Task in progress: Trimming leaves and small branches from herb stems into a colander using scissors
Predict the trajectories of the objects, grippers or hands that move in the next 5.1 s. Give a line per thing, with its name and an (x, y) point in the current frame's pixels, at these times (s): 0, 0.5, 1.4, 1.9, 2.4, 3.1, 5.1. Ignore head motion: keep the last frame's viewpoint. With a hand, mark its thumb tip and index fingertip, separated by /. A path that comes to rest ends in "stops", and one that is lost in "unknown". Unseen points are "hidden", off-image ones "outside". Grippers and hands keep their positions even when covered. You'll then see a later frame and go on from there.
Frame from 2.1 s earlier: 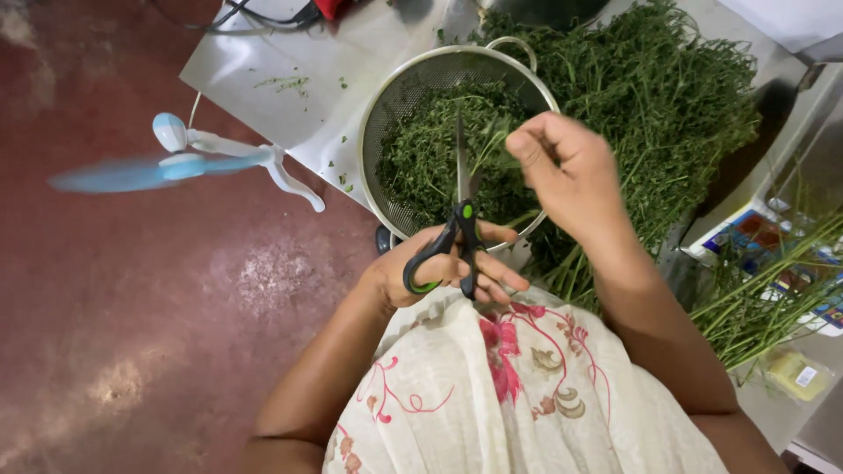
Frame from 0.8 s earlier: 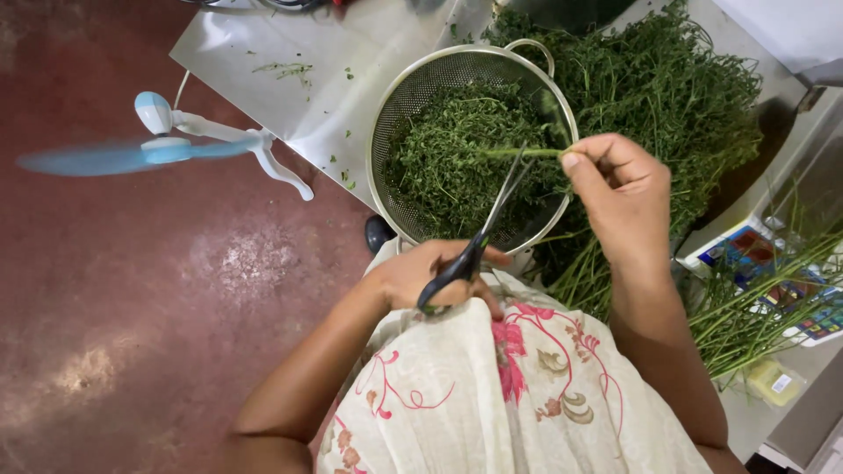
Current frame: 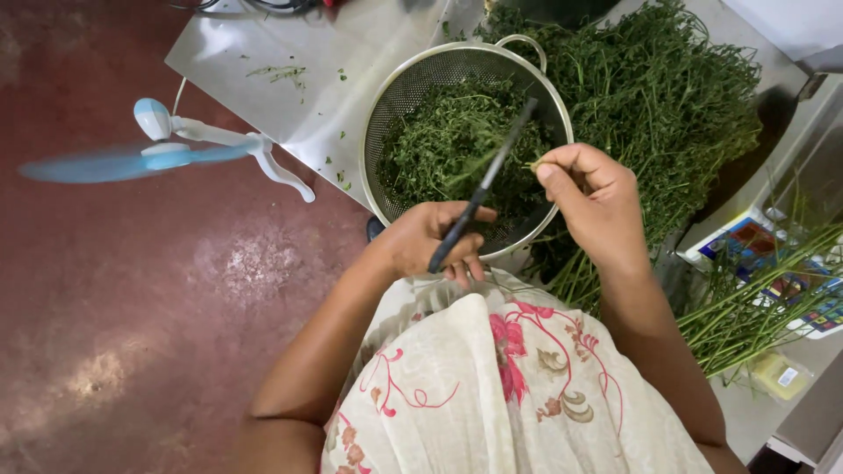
black and green scissors: (479, 195) (486, 229) (474, 144) (491, 243) (491, 218) (490, 225) (511, 199)
short leafy herb stem: (524, 166) (597, 166) (541, 175) (560, 151) (529, 169) (553, 174) hidden
left hand: (478, 246)/(495, 219) (488, 276)/(516, 266) (503, 195)/(511, 177) (451, 247)/(522, 294) (484, 256)/(522, 263) (481, 282)/(530, 258) (531, 245)/(529, 217)
right hand: (540, 169)/(537, 167) (679, 152)/(672, 161) (565, 181)/(568, 177) (569, 158)/(573, 152) (534, 185)/(538, 177) (561, 189)/(551, 165) outside

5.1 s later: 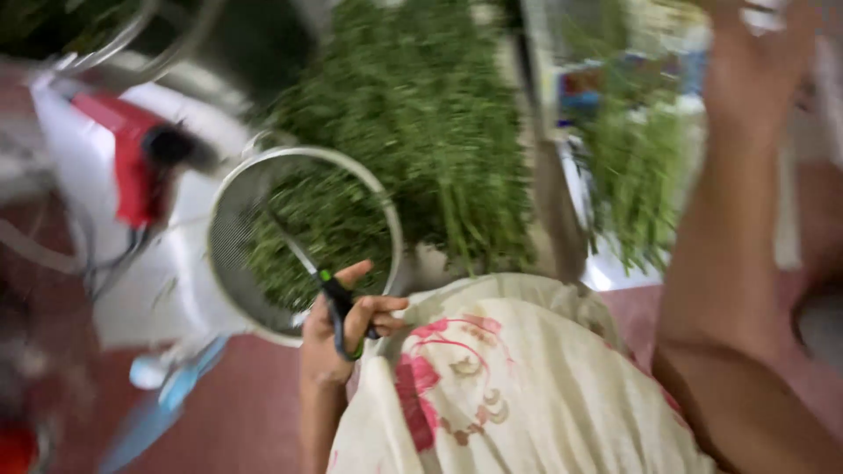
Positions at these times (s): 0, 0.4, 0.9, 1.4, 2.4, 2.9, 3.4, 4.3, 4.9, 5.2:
black and green scissors: (325, 278) (318, 293) (313, 345) (280, 349) (235, 353) (254, 324) (286, 301) (345, 337) (319, 368) (338, 322)
long branched herb stem: hidden hidden hidden hidden hidden hidden (459, 106) (261, 202) (267, 198) (260, 231)
left hand: (367, 299)/(365, 266) (364, 307)/(353, 273) (355, 347)/(347, 319) (328, 355)/(315, 322) (285, 358)/(269, 318) (304, 334)/(290, 301) (338, 324)/(315, 280) (368, 385)/(364, 318) (342, 407)/(330, 346) (363, 366)/(354, 308)
right hand: outside (408, 186)/(384, 170) (441, 127)/(434, 132) (333, 224)/(311, 195) (322, 241)/(273, 231) (416, 188)/(419, 184) (492, 175)/(498, 162) (354, 263)/(353, 255) (339, 239)/(340, 234) (333, 268)/(332, 263)

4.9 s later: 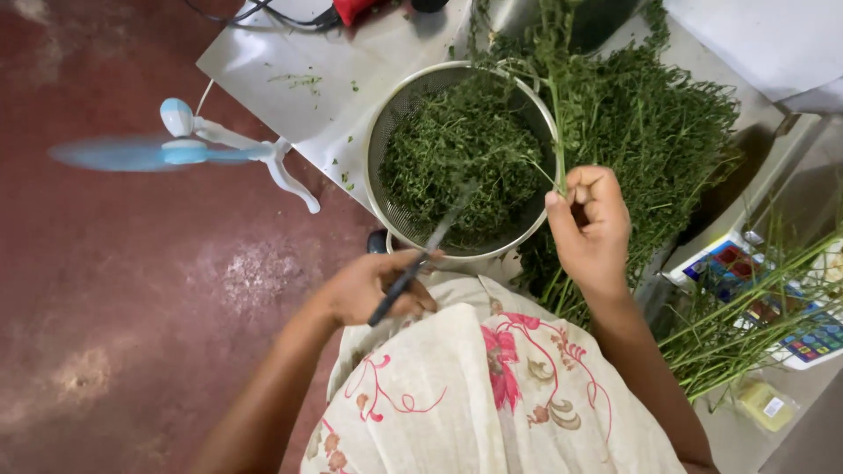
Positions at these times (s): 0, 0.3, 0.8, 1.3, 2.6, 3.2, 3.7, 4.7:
black and green scissors: (423, 258) (466, 241) (469, 240) (465, 231) (453, 243) (423, 237) (486, 225) (436, 192)
long branched herb stem: (556, 112) (517, 125) (535, 133) (508, 137) (510, 119) (548, 126) (575, 147) (561, 152)
left hand: (418, 303)/(441, 251) (458, 290)/(482, 243) (455, 287)/(476, 244) (457, 276)/(475, 243) (443, 289)/(472, 254) (427, 278)/(449, 250) (482, 272)/(510, 244) (406, 232)/(422, 174)
right hand: (559, 190)/(568, 187) (524, 203)/(535, 200) (545, 218)/(550, 212) (528, 220)/(536, 212) (510, 196)/(512, 193) (556, 210)/(561, 203) (579, 238)/(587, 232) (571, 246)/(574, 242)

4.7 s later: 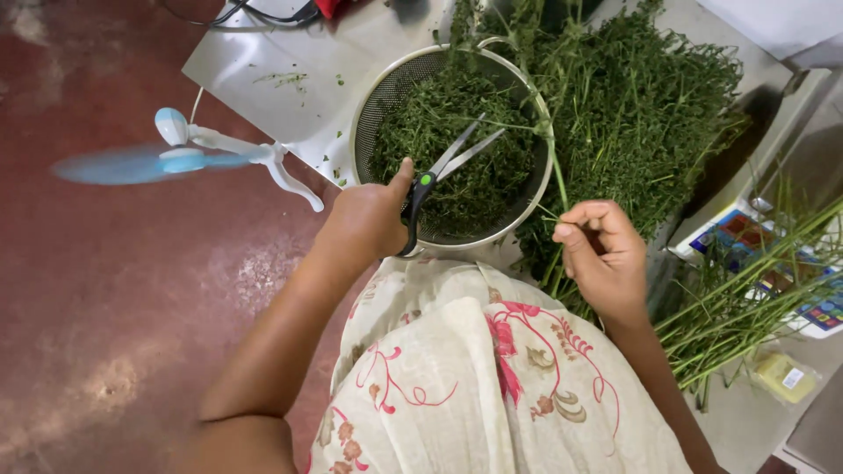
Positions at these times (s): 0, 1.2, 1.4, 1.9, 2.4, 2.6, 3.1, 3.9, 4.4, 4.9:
black and green scissors: (425, 180) (430, 158) (429, 160) (428, 187) (415, 176) (407, 180) (385, 194) (411, 223) (423, 220) (434, 192)
long branched herb stem: (547, 129) (512, 132) (511, 132) (551, 121) (557, 122) (524, 143) (473, 73) stops
left hand: (398, 223)/(410, 163) (392, 186)/(410, 128) (391, 188)/(411, 131) (390, 228)/(414, 167) (382, 219)/(392, 152) (374, 224)/(382, 153) (360, 244)/(363, 169) (411, 272)/(411, 229) (435, 252)/(452, 244) (453, 226)/(462, 213)
right hand: (563, 225)/(566, 221) (547, 224)/(549, 216) (550, 225)/(552, 217) (584, 215)/(589, 212) (593, 222)/(598, 220) (563, 225)/(566, 213) (485, 156)/(493, 139) (472, 155)/(474, 149) (477, 154)/(472, 159) (482, 156)/(476, 160)

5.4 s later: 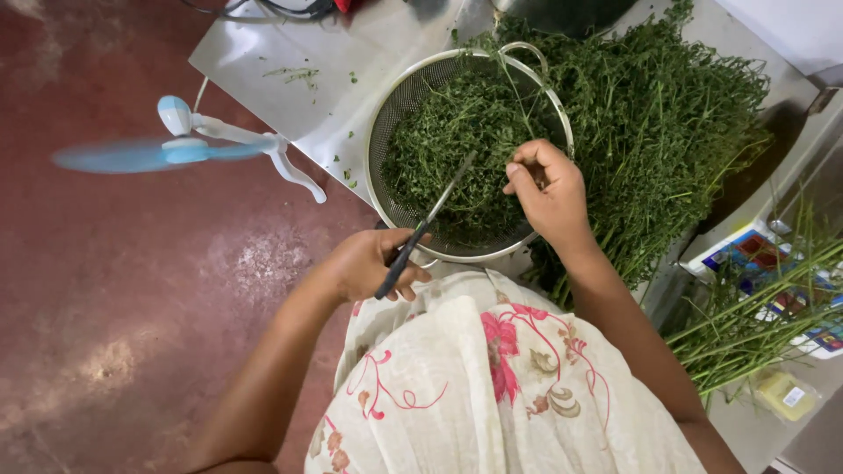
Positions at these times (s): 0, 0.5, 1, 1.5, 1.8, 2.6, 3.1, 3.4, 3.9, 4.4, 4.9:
black and green scissors: (421, 228) (462, 241) (475, 228) (473, 202) (404, 181) (430, 209) (481, 261) (477, 256) (481, 227) (468, 250) (472, 239)
long branched herb stem: (514, 90) (514, 90) (514, 90) (514, 90) (514, 90) (566, 139) (526, 135) (504, 149) (492, 162) (499, 128) (489, 131)
small herb sprig: (502, 158) (505, 156) (508, 155) (507, 160) (468, 193) hidden hidden hidden hidden hidden hidden
left hand: (419, 272)/(432, 242) (442, 246)/(500, 278) (468, 245)/(512, 258) (478, 226)/(506, 231) (416, 214)/(446, 196) (454, 271)/(475, 228) (477, 324)/(521, 277) (461, 311)/(518, 289) (486, 274)/(507, 260) (455, 310)/(519, 283) (459, 297)/(522, 278)
right hand: (512, 164)/(513, 164) (514, 159)/(514, 155) (511, 163)/(517, 158) (507, 167)/(515, 164) (481, 197)/(477, 184) (588, 198)/(591, 182) (566, 181)/(577, 178) (550, 181)/(554, 175) (538, 195)/(542, 186) (539, 161)/(546, 160) (528, 167)/(535, 167)

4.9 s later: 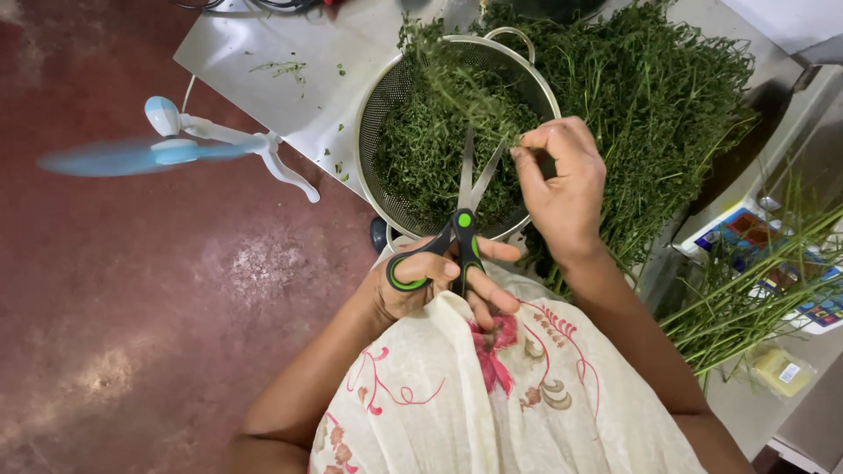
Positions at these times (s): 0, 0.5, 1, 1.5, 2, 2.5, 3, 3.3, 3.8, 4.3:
black and green scissors: (464, 220) (470, 227) (471, 222) (448, 200) (465, 210) (478, 207) (454, 202) (430, 218) (452, 210) (461, 208)
long branched herb stem: (474, 103) (489, 95) (488, 94) (490, 94) (480, 98) (480, 96) (503, 96) (501, 100) (482, 115) (487, 113)
left hand: (453, 277)/(516, 257) (459, 286)/(517, 267) (460, 279)/(517, 261) (443, 253)/(492, 229) (457, 265)/(508, 244) (479, 261)/(513, 235) (464, 251)/(483, 225) (434, 268)/(470, 228) (443, 260)/(487, 238) (461, 255)/(486, 242)
right hand: (517, 146)/(524, 146) (527, 144)/(535, 143) (526, 142)/(533, 141) (529, 144)/(534, 140) (518, 147)/(521, 145) (519, 150)/(524, 151) (537, 150)/(540, 150) (535, 148)/(541, 146) (520, 159)/(522, 155) (524, 165)/(526, 156)

